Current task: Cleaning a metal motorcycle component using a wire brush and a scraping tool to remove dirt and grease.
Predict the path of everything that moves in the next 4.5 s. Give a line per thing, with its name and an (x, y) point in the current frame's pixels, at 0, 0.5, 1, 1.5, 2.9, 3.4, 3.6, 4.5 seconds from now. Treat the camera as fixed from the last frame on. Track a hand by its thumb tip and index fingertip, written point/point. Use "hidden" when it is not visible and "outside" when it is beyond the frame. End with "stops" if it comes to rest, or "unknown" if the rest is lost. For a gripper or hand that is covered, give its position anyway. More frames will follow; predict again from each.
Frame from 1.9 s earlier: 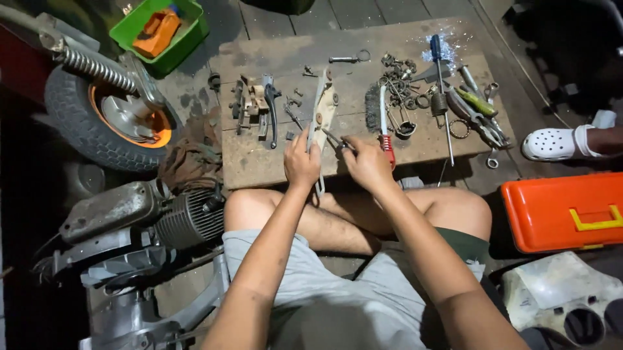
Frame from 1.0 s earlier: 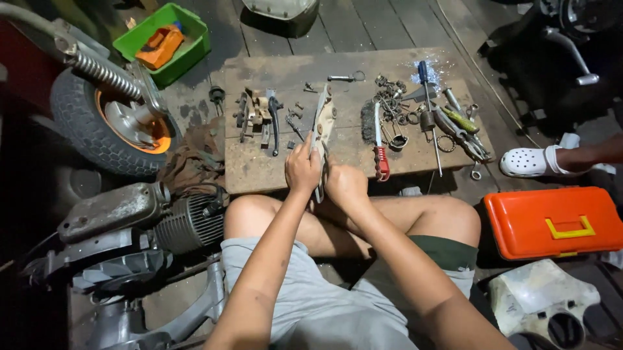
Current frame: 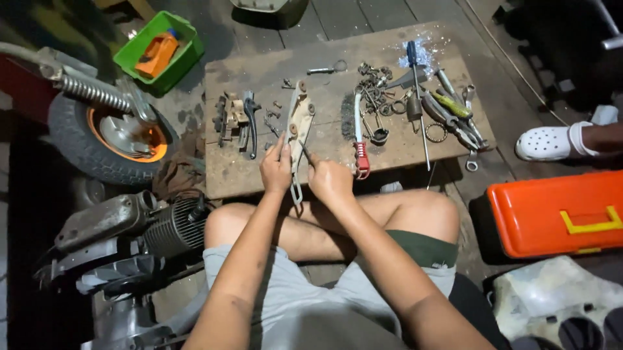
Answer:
slim metal scraping tool: (307, 154) (304, 149) (294, 152) (297, 164) (300, 132) (299, 140) (297, 137) (302, 141)
right hand: (313, 169)/(314, 160) (311, 164)/(311, 157) (304, 170)/(301, 161) (305, 179)/(308, 169) (304, 144)/(306, 139) (307, 150)/(308, 151) (306, 152)/(305, 148) (307, 152)/(311, 146)

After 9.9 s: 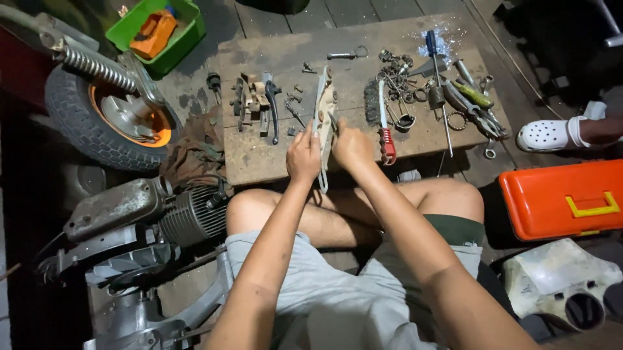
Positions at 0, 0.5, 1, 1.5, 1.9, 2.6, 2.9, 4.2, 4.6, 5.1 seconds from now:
slim metal scraping tool: (335, 122) (334, 122) (333, 124) (333, 125) (333, 126) (332, 130) (332, 127) (325, 144) stops
right hand: (339, 137)/(342, 126) (341, 138)/(343, 125) (340, 136)/(340, 128) (338, 137)/(340, 130) (339, 136)/(342, 127) (340, 140)/(340, 132) (338, 137)/(341, 129) (331, 155)/(331, 143) (334, 160)/(329, 146) (328, 156)/(330, 148)

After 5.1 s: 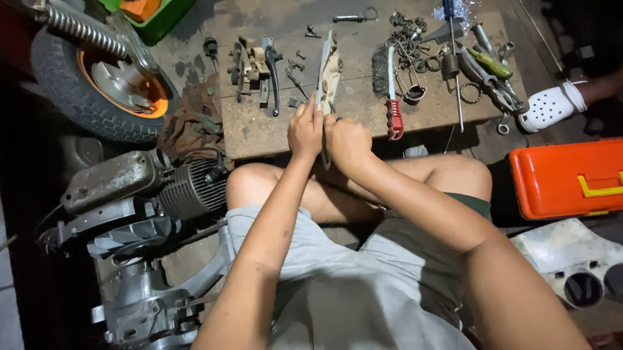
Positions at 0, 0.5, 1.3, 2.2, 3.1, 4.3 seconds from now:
right hand: (336, 125)/(338, 117) (336, 126)/(338, 119) (333, 124)/(338, 118) (342, 131)/(344, 122) (340, 128)/(343, 124) (352, 109)/(355, 115)

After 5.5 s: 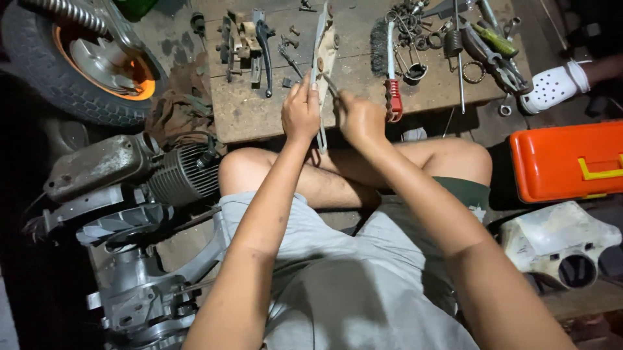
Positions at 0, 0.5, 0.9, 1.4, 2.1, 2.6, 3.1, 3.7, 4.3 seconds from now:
slim metal scraping tool: (333, 87) (336, 88) (349, 72) (344, 67) (341, 72) (343, 69) (336, 82) (335, 70) (333, 68)
right hand: (342, 107)/(342, 98) (348, 103)/(349, 103) (358, 86)/(359, 78) (363, 76)/(358, 70) (362, 77)/(351, 67) (368, 86)/(354, 65) (347, 85)/(350, 79) (348, 88)/(347, 82) (345, 92)/(344, 75)

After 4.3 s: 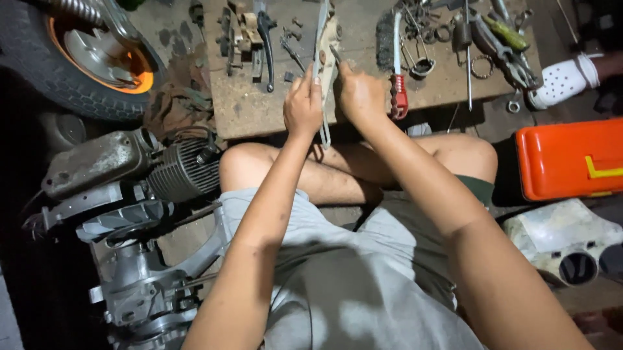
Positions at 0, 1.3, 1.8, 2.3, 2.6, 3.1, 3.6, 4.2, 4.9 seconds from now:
slim metal scraping tool: (337, 57) (341, 50) (339, 59) (338, 59) (336, 60) (335, 61) (338, 47) (339, 29) (341, 32)
right hand: (349, 83)/(348, 65) (355, 65)/(354, 54) (346, 74)/(352, 66) (344, 68)/(350, 56) (349, 75)/(346, 59) (350, 76)/(345, 61) (350, 64)/(348, 51) (354, 43)/(352, 36) (357, 39)/(362, 38)

